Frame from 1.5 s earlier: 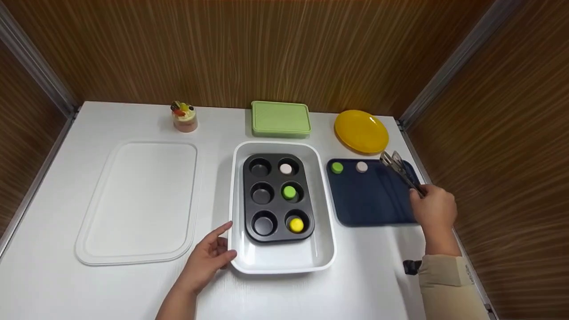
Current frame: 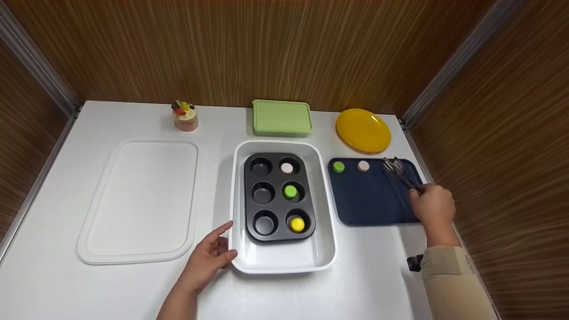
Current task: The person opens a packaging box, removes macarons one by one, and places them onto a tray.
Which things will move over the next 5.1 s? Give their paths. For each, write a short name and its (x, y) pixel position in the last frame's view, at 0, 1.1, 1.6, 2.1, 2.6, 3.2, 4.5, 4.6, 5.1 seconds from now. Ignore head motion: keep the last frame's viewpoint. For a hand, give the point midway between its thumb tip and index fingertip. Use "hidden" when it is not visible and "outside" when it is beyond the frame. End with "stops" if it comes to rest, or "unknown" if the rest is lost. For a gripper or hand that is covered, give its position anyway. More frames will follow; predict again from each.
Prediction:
metal tongs: (405, 177) (401, 177) (370, 197) (342, 217) (331, 233) (327, 235) (327, 233) (328, 231) (342, 225)
yellow macaron: (297, 225) (297, 225) (297, 225) (297, 225) (297, 225) (297, 225) (299, 218) (300, 216) (311, 203)
right hand: (421, 188) (419, 194) (391, 212) (365, 232) (355, 244) (349, 245) (348, 244) (350, 243) (364, 240)

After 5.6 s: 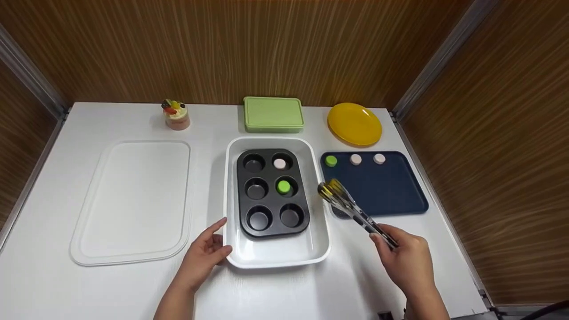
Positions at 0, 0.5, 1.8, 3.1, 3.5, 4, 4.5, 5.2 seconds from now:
metal tongs: (357, 212) (373, 219) (369, 222) (335, 191) (325, 192) (314, 197) (310, 197) (308, 196)
yellow macaron: (328, 189) (346, 194) (345, 206) stops
right hand: (377, 228) (391, 233) (388, 234) (358, 206) (346, 205) (334, 205) (330, 205) (327, 206)

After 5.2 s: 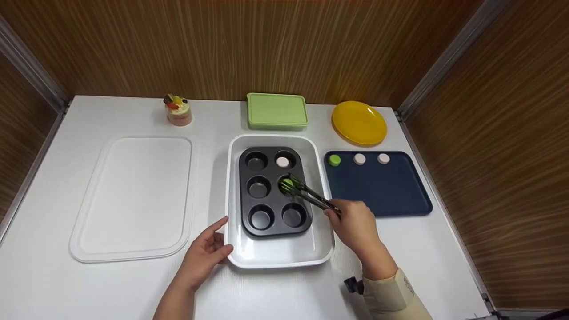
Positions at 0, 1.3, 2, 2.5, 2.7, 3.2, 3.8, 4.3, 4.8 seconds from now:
metal tongs: (311, 196) (340, 194) (377, 199) (400, 208) (401, 213) (397, 221) (397, 226) (396, 226) (400, 219)
green macaron: (287, 184) (311, 174) (350, 175) (373, 181) (376, 187) (373, 197) (371, 205) stops
right hand: (331, 207) (360, 210) (396, 215) (420, 222) (422, 227) (417, 234) (415, 241) (415, 240) (421, 234)

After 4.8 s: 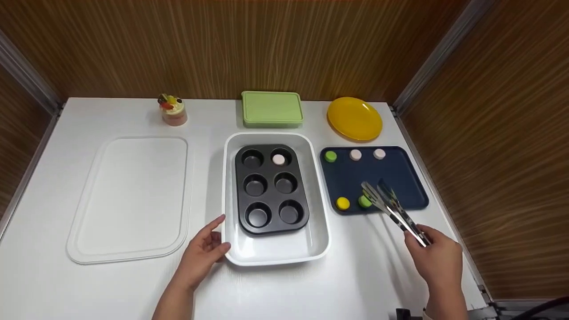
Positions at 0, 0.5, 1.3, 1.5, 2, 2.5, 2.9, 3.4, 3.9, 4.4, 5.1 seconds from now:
metal tongs: (397, 213) (375, 185) (330, 160) (321, 159) (307, 162) (303, 162) (301, 161) (300, 161) (306, 161) (320, 163) (364, 173)
pale pink macaron: (278, 159) (278, 159) (278, 159) (278, 159) (278, 159) (278, 159) (280, 156) (280, 156) (284, 155) (293, 152) (333, 152)
right hand: (417, 227) (398, 202) (351, 173) (343, 171) (330, 173) (326, 172) (323, 171) (322, 172) (327, 172) (341, 175) (385, 188)

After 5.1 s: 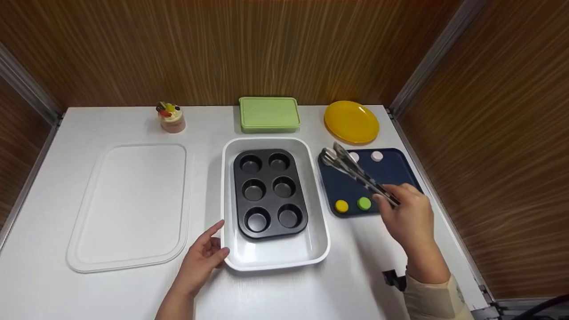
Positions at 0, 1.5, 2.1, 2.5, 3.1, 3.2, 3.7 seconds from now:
metal tongs: (361, 175) (421, 205) (418, 216) (415, 220) (433, 204) (432, 199) hidden
pale pink macaron: (330, 156) (396, 181) (393, 196) (391, 200) stops
right hand: (382, 190) (440, 220) (437, 229) (433, 233) (450, 219) (450, 215) unknown

